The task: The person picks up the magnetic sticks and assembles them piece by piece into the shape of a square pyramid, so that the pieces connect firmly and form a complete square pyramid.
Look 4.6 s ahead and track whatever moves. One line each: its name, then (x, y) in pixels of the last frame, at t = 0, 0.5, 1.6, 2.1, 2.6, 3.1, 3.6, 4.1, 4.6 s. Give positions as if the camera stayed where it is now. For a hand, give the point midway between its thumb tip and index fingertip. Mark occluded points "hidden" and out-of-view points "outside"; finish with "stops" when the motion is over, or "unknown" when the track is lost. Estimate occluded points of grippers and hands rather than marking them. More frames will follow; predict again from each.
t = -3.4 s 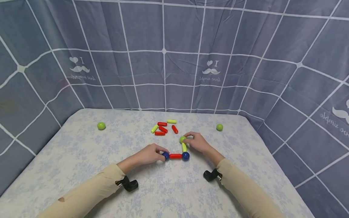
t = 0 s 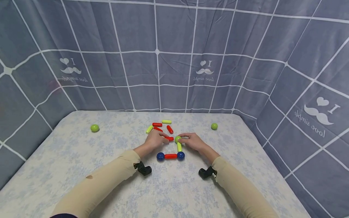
left hand: (166, 141) (168, 141) (166, 139) (150, 138) (131, 135) (112, 130) (98, 124) (92, 124) (90, 127)

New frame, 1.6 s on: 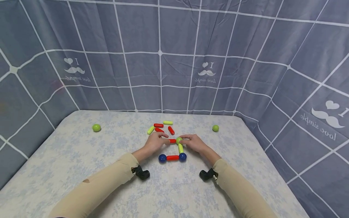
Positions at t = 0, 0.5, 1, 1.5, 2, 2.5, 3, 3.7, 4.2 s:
green magnetic ball: (97, 128) (97, 128) (97, 128) (97, 128) (97, 128) (96, 127) (97, 127) (100, 128) (114, 128)
left hand: (167, 140) (152, 138) (132, 135) (114, 129) (101, 124) (94, 123) (92, 126) (96, 127) (112, 127)

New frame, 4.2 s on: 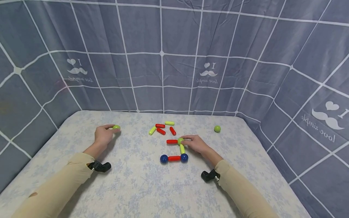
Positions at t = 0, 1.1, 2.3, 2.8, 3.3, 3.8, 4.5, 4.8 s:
magnetic stick and ball assembly: (176, 158) hidden (175, 158) (175, 158) (175, 158) (170, 158) (164, 154) (164, 154)
red magnetic stick: (172, 142) (172, 142) (172, 142) (172, 142) (172, 142) (175, 143) (181, 148) (182, 150)
green magnetic ball: (116, 128) (147, 138) (163, 143) (163, 143) (163, 143) (167, 140) (177, 141) (179, 142)
left hand: (114, 127) (146, 136) (163, 141) (161, 151) (164, 158) (161, 154) (162, 146) (162, 145)

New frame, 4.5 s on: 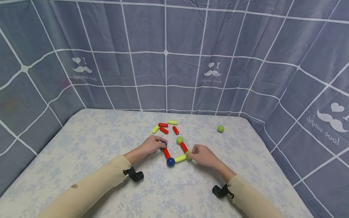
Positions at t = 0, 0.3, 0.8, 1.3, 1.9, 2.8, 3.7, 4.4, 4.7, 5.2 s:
magnetic stick and ball assembly: (167, 154) (167, 153) (167, 154) (174, 160) (178, 160) stops
red magnetic stick: (184, 148) (185, 150) (183, 149) (180, 145) (176, 143) stops
green magnetic ball: (180, 140) (182, 142) (180, 142) (171, 142) (167, 143) stops
yellow-green magnetic stick: (155, 130) (155, 130) (155, 130) (155, 130) (155, 130) (156, 128) (156, 132) (158, 145) (161, 149) (162, 149)
left hand: (165, 145) (165, 144) (165, 146) (164, 156) (164, 154) (154, 130) (154, 136) (158, 146) (160, 150) (160, 151)
right hand: (188, 156) (188, 159) (187, 158) (186, 149) (184, 143) stops

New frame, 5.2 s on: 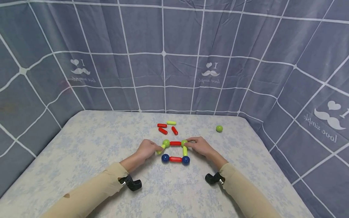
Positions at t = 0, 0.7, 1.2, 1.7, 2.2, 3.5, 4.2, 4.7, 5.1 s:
left hand: (159, 152) (162, 151) (164, 154) (162, 148) (160, 134) (162, 133) stops

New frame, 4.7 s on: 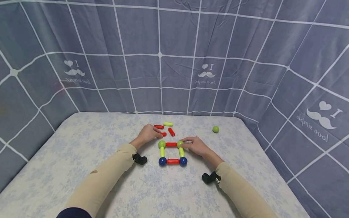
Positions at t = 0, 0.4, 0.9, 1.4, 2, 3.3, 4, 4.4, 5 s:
red magnetic stick: (162, 134) (162, 133) (161, 134) (162, 136) (164, 145) (166, 152) (166, 152) (162, 153) (161, 153)
left hand: (160, 136) (160, 135) (159, 134) (160, 136) (163, 145) (165, 153) (164, 154) (161, 154) (160, 156)

